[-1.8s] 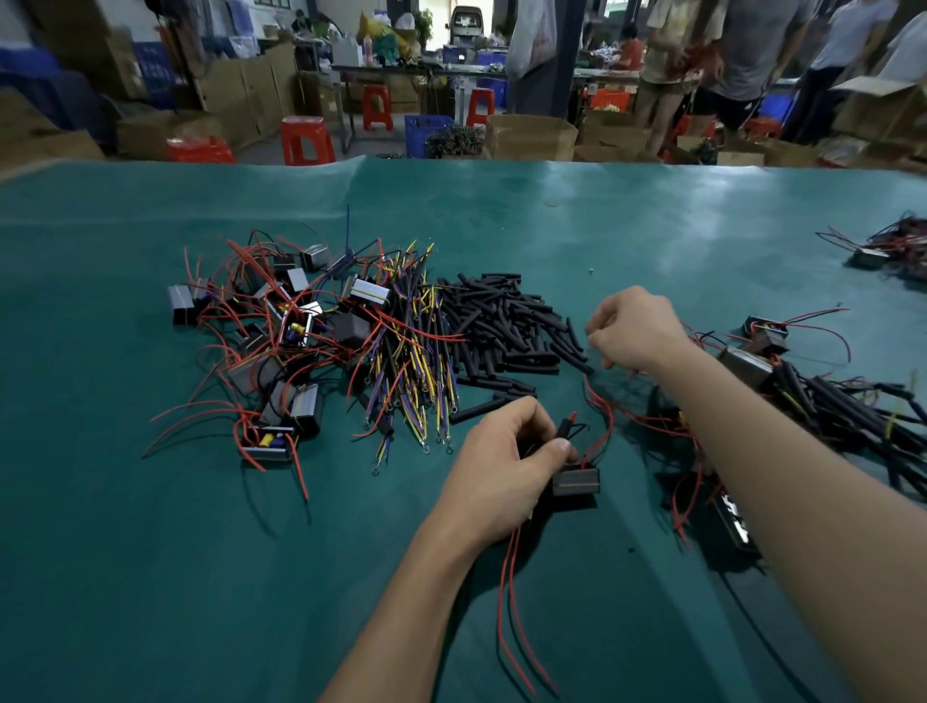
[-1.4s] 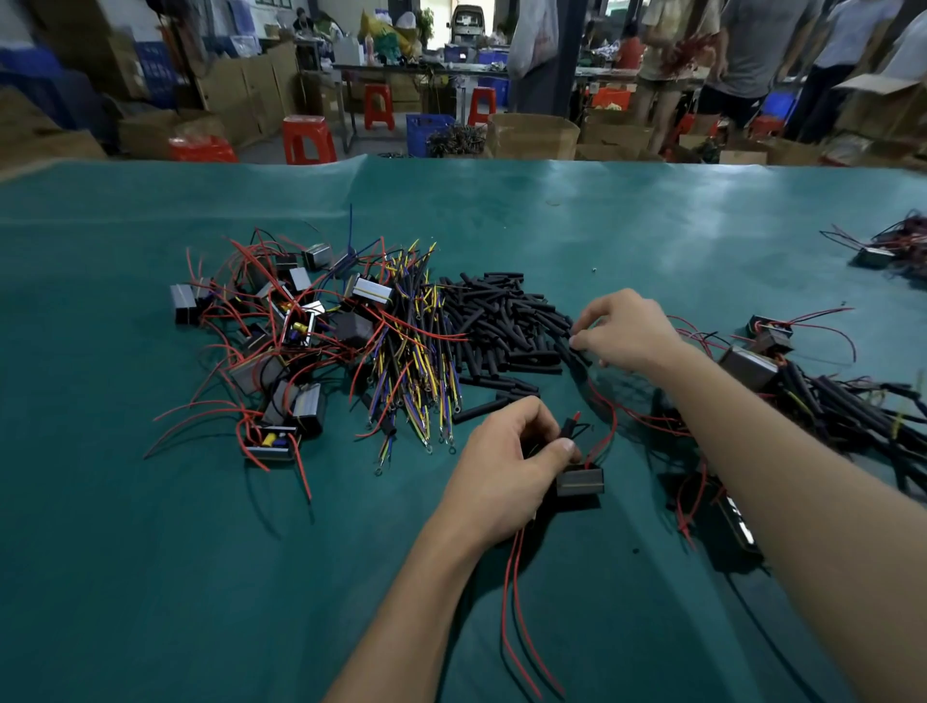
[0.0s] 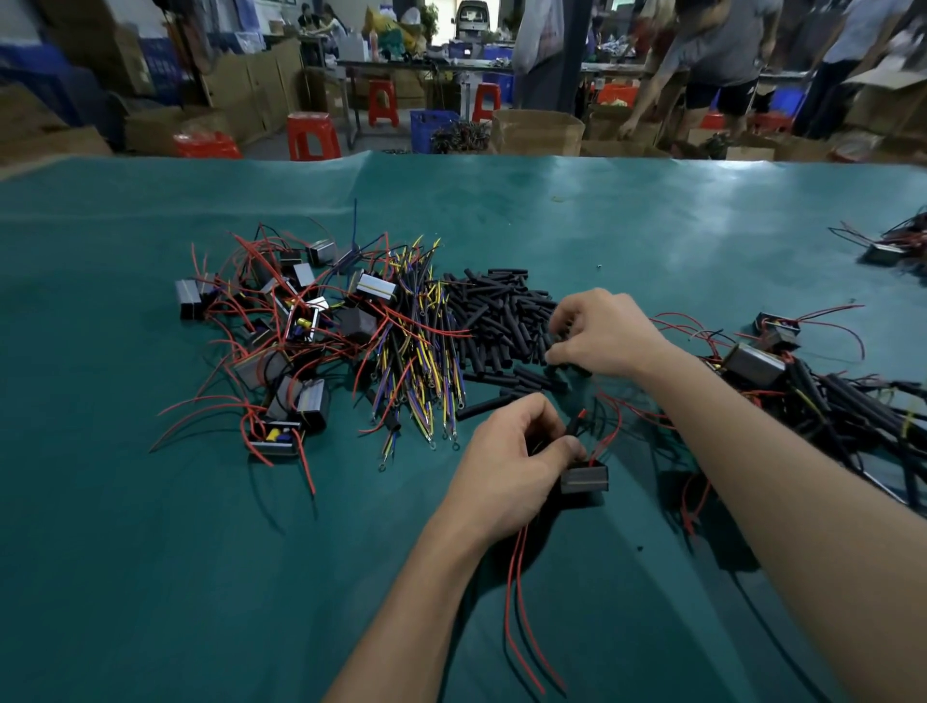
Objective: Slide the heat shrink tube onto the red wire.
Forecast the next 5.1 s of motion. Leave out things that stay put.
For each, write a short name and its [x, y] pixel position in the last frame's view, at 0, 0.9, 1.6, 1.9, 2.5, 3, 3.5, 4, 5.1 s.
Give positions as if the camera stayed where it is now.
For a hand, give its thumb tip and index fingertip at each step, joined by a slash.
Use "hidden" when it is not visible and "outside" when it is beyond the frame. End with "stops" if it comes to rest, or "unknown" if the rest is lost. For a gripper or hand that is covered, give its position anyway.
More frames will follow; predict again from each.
grey electronic module with red wires: [584, 478] [583, 477] [580, 475] [576, 472] [578, 472] [577, 469] [576, 471] [573, 468] [563, 469]
left hand: [579, 442]/[556, 446] [583, 441]/[559, 446] [560, 438]/[555, 440] [557, 436]/[551, 439] [562, 435]/[552, 440] [559, 433]/[552, 437] [560, 435]/[549, 441] [558, 430]/[548, 437] [557, 427]/[566, 427]
right hand: [545, 356]/[552, 340] [561, 349]/[549, 349] [614, 390]/[614, 389] [613, 386]/[621, 387] [593, 409]/[619, 406] [592, 406]/[621, 405] [591, 411]/[620, 412] [590, 414]/[618, 406] [580, 425]/[615, 422]

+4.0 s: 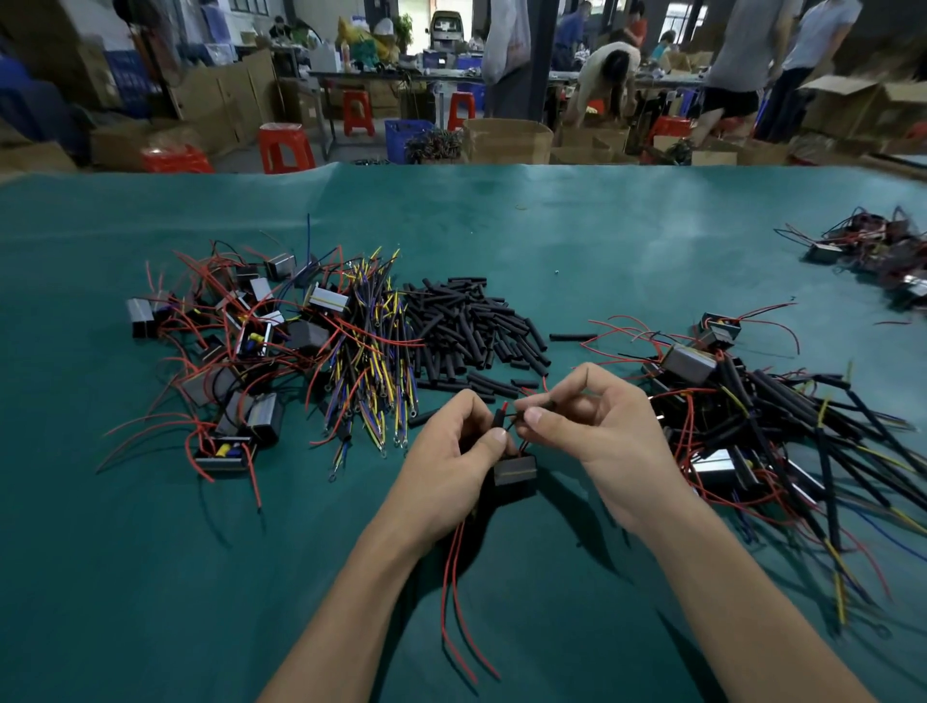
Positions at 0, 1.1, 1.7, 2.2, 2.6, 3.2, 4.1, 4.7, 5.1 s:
black heat shrink tube: [543, 409] [538, 420] [525, 428] [532, 424] hidden hidden [514, 417] [524, 426] [518, 429]
left hand: [500, 434]/[489, 441] [500, 431]/[506, 431] [499, 423]/[510, 429] [503, 422]/[509, 444] [501, 418]/[507, 440] [502, 422]/[504, 446] [497, 443]/[502, 425] [499, 446]/[512, 438] [495, 445]/[511, 439]
right hand: [529, 417]/[554, 409] [520, 428]/[549, 424] [508, 438]/[513, 432] [514, 433]/[515, 431] [521, 429]/[514, 426] [511, 434]/[505, 423] [526, 411]/[528, 395] [530, 412]/[537, 404] [525, 416]/[531, 410]

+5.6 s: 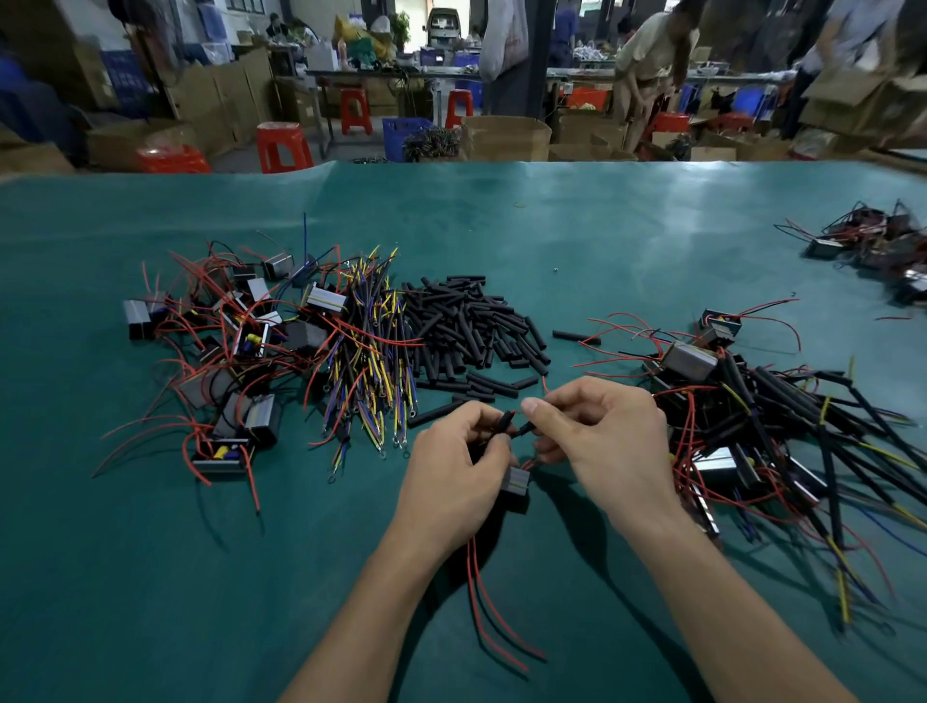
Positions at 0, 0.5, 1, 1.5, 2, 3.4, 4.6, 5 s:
grey electronic module with red wires: [514, 481] [512, 479] [511, 483] [512, 484] [513, 477] [535, 448] [515, 466] [520, 463]
left hand: [501, 436]/[516, 436] [502, 427]/[512, 430] [498, 427]/[507, 436] [495, 438]/[499, 437] [495, 442]/[494, 441] [510, 437]/[518, 417] [486, 453]/[507, 432] [484, 452]/[513, 439]
right hand: [526, 404]/[540, 416] [528, 407]/[534, 395] [519, 418]/[522, 405] [512, 429]/[516, 417] [511, 426]/[517, 412] [534, 405]/[543, 401] [523, 429]/[536, 417] [533, 447]/[538, 422]

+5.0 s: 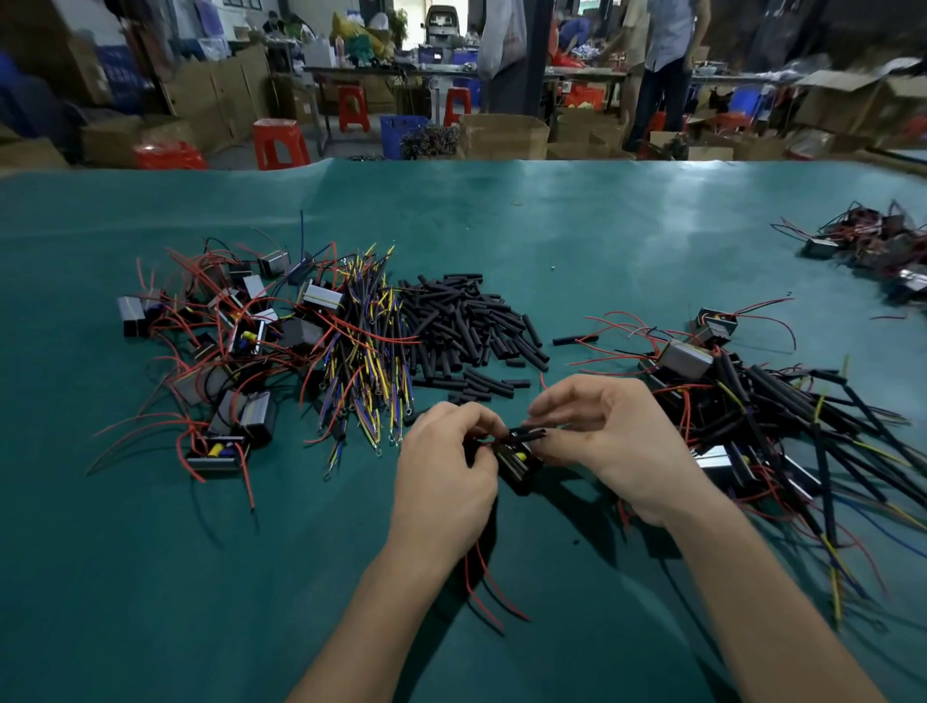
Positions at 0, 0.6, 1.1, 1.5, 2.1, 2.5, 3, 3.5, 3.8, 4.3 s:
grey electronic module with red wires: [516, 461] [503, 454] [508, 467] [520, 481] [522, 480] [519, 477] [509, 481] [504, 475] stops
black heat shrink tube: [533, 433] [528, 431] [538, 424] [529, 430] [517, 443] [515, 428] [508, 424] [510, 421] [494, 413] [503, 420]
left hand: [480, 449]/[509, 437] [522, 468]/[512, 431] [516, 485]/[524, 440] [494, 440]/[510, 430] [504, 446]/[512, 435] [503, 439]/[517, 428] [506, 431]/[517, 413] [499, 427]/[508, 422] [483, 422]/[489, 418] [496, 421]/[505, 421]
right hand: [529, 445]/[534, 420] [524, 438]/[527, 419] [533, 427]/[541, 409] [529, 434]/[538, 415] [519, 451]/[523, 427] [523, 432]/[526, 418] [515, 425]/[518, 415] [527, 415]/[523, 423] [518, 425]/[525, 438] [514, 431]/[520, 423]

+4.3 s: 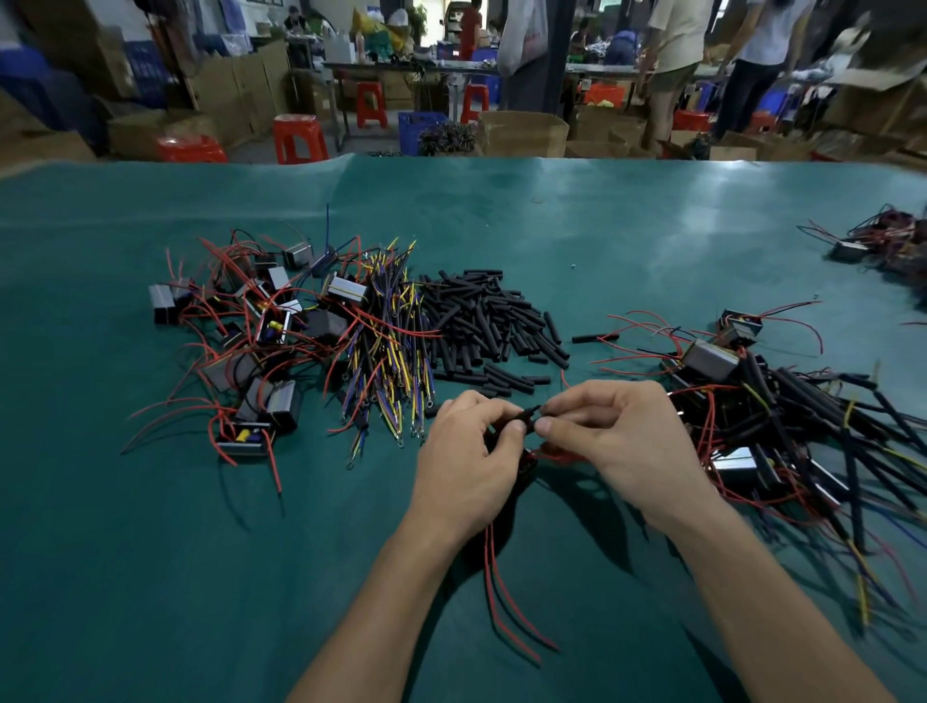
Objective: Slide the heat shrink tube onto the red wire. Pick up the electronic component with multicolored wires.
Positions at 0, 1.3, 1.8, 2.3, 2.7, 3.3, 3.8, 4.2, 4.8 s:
black-sleeved yellow and purple wire: hidden hidden hidden hidden hidden [500, 325] [611, 298] [601, 358] [613, 416]
left hand: [518, 416]/[527, 416] [518, 422]/[519, 433] [523, 424]/[534, 422] [525, 424]/[525, 428] [523, 418]/[525, 401] [518, 424]/[520, 425] [521, 421]/[523, 421] stops
right hand: [536, 427]/[543, 418] [546, 416]/[545, 406] [540, 415]/[537, 417] [531, 373]/[527, 375] [418, 371]/[447, 369] [524, 338]/[534, 349] [593, 411]/[567, 336] [611, 420]/[573, 370] [600, 382]/[583, 341]

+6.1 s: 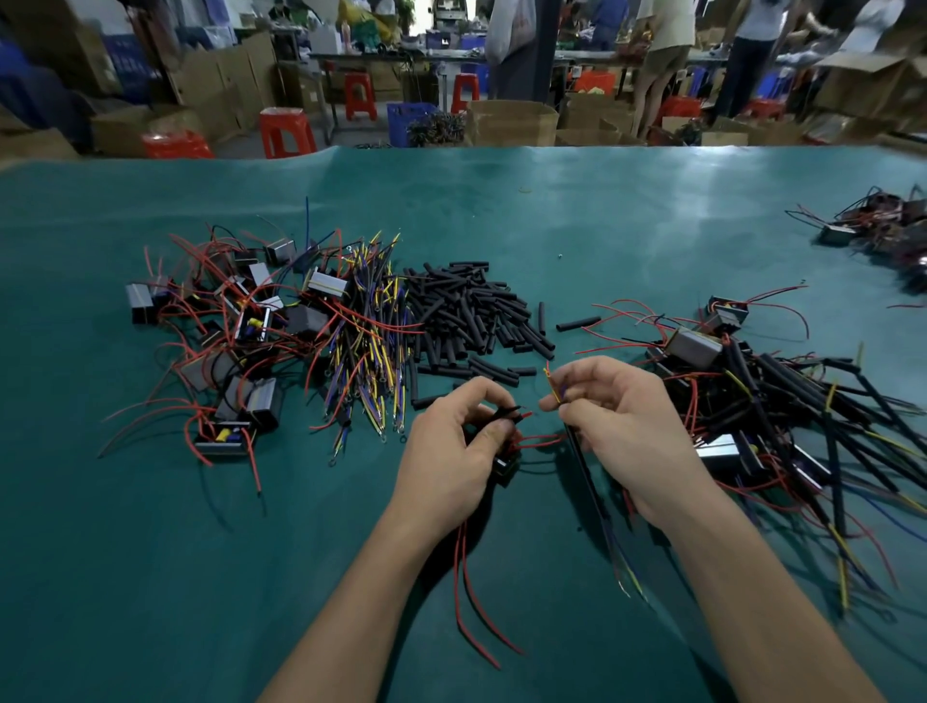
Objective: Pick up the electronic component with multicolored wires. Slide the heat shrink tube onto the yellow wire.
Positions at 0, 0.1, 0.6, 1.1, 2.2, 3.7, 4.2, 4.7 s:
black-sleeved yellow and purple wire: [585, 475] [583, 478] [522, 489] [519, 507] [488, 521] [466, 554] stops
right hand: [566, 413]/[548, 388] [566, 413]/[553, 390] [547, 410]/[544, 408] [532, 409]/[541, 412] [528, 405]/[526, 404] [531, 425]/[535, 422] [536, 427]/[536, 422] [532, 424]/[540, 408]

